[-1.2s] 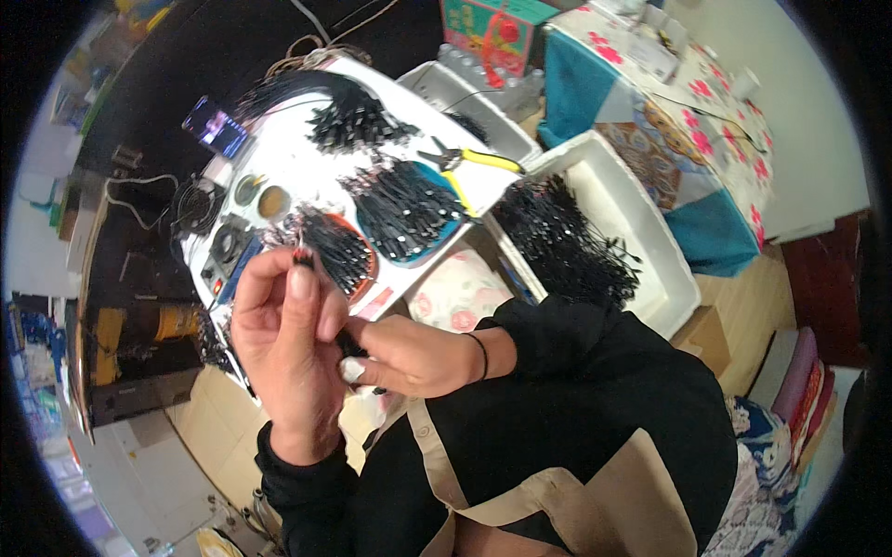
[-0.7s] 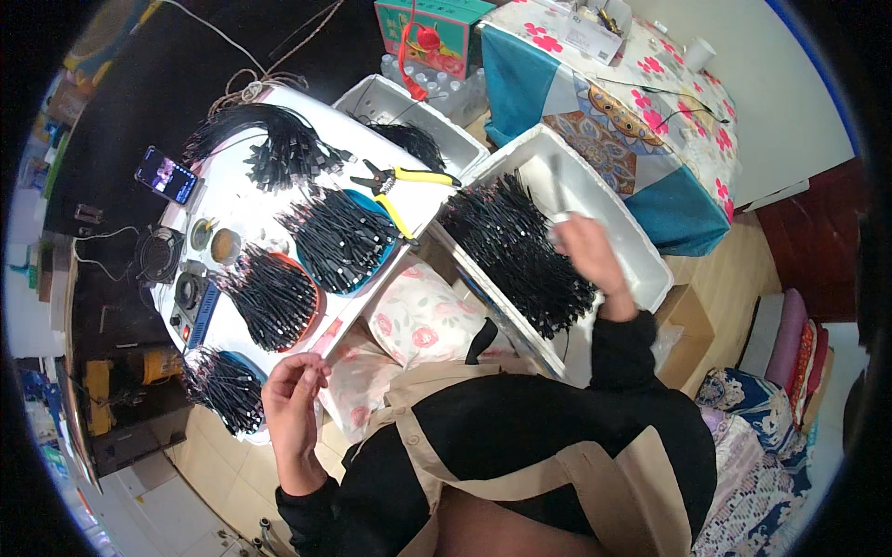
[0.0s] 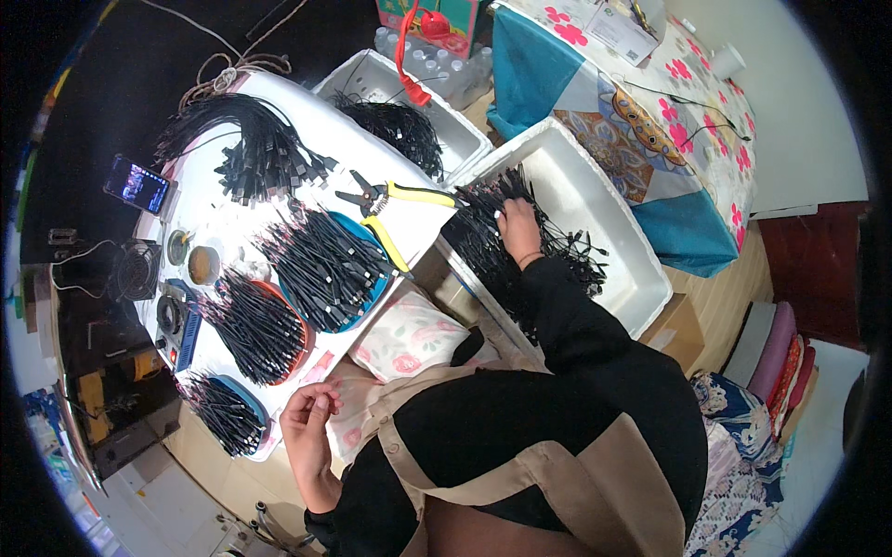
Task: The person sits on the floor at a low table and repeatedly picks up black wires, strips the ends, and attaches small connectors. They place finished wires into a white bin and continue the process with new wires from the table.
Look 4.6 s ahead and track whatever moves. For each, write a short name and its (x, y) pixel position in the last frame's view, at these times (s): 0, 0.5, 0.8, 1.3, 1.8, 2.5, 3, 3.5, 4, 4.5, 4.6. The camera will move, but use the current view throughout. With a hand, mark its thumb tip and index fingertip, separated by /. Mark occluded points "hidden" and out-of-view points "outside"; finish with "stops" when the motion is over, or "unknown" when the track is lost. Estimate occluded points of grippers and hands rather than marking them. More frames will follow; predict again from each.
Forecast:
left hand: (327, 397)/(331, 389) (356, 403)/(360, 395) (354, 403)/(359, 395) (365, 403)/(370, 395) (368, 395)/(377, 385) (222, 441)/(216, 436) (362, 411)/(365, 412) (398, 388)/(403, 389) (345, 393)/(351, 392) (246, 440)/(247, 442) (221, 416)/(219, 421)
right hand: (499, 217)/(505, 209) (492, 216)/(495, 210) (503, 203)/(507, 197) (477, 192)/(481, 191) (467, 206)/(468, 195) (493, 235)/(493, 225) (514, 317)/(519, 315) (501, 314)/(510, 315) (492, 301)/(494, 313) (449, 291)/(444, 282) (451, 297)/(443, 287)

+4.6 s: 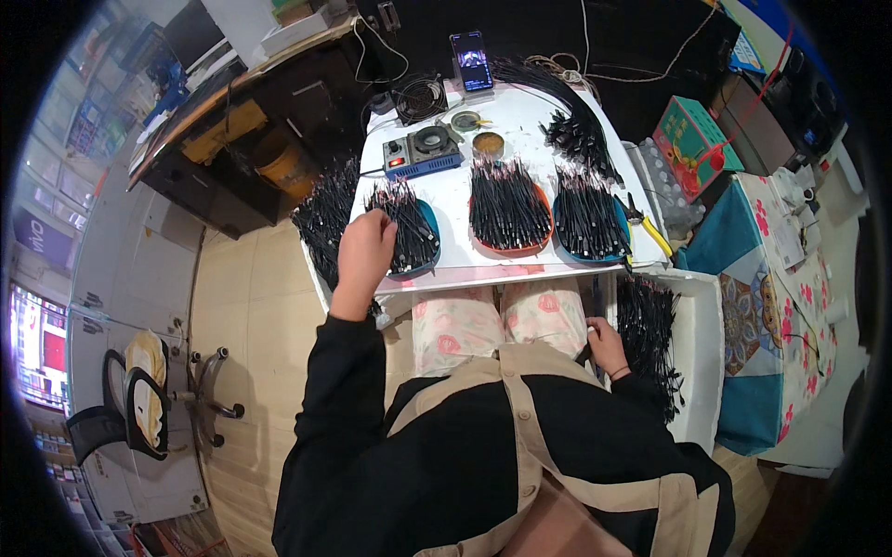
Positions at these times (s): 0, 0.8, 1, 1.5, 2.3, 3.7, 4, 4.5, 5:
short black connector wire: hidden hidden hidden (368, 238) (519, 277) (482, 259) (493, 275) (492, 283) (499, 291)
short black connector wire: hidden hidden hidden hidden hidden (509, 253) (509, 278) (497, 282) (502, 291)
left hand: (394, 226)/(383, 228) (367, 227)/(364, 228) (374, 223)/(367, 228) (363, 230)/(358, 236) (503, 287)/(513, 292) (476, 232)/(485, 226) (489, 245)/(497, 233) (500, 253)/(507, 249) (505, 264)/(513, 261)
right hand: (591, 332)/(590, 322) (599, 335)/(602, 331) (599, 334)/(602, 332) (599, 334)/(601, 334) (519, 275)/(511, 272) (510, 245)/(515, 240) (509, 269)/(512, 266) (525, 251)/(526, 240) (522, 257)/(519, 248)

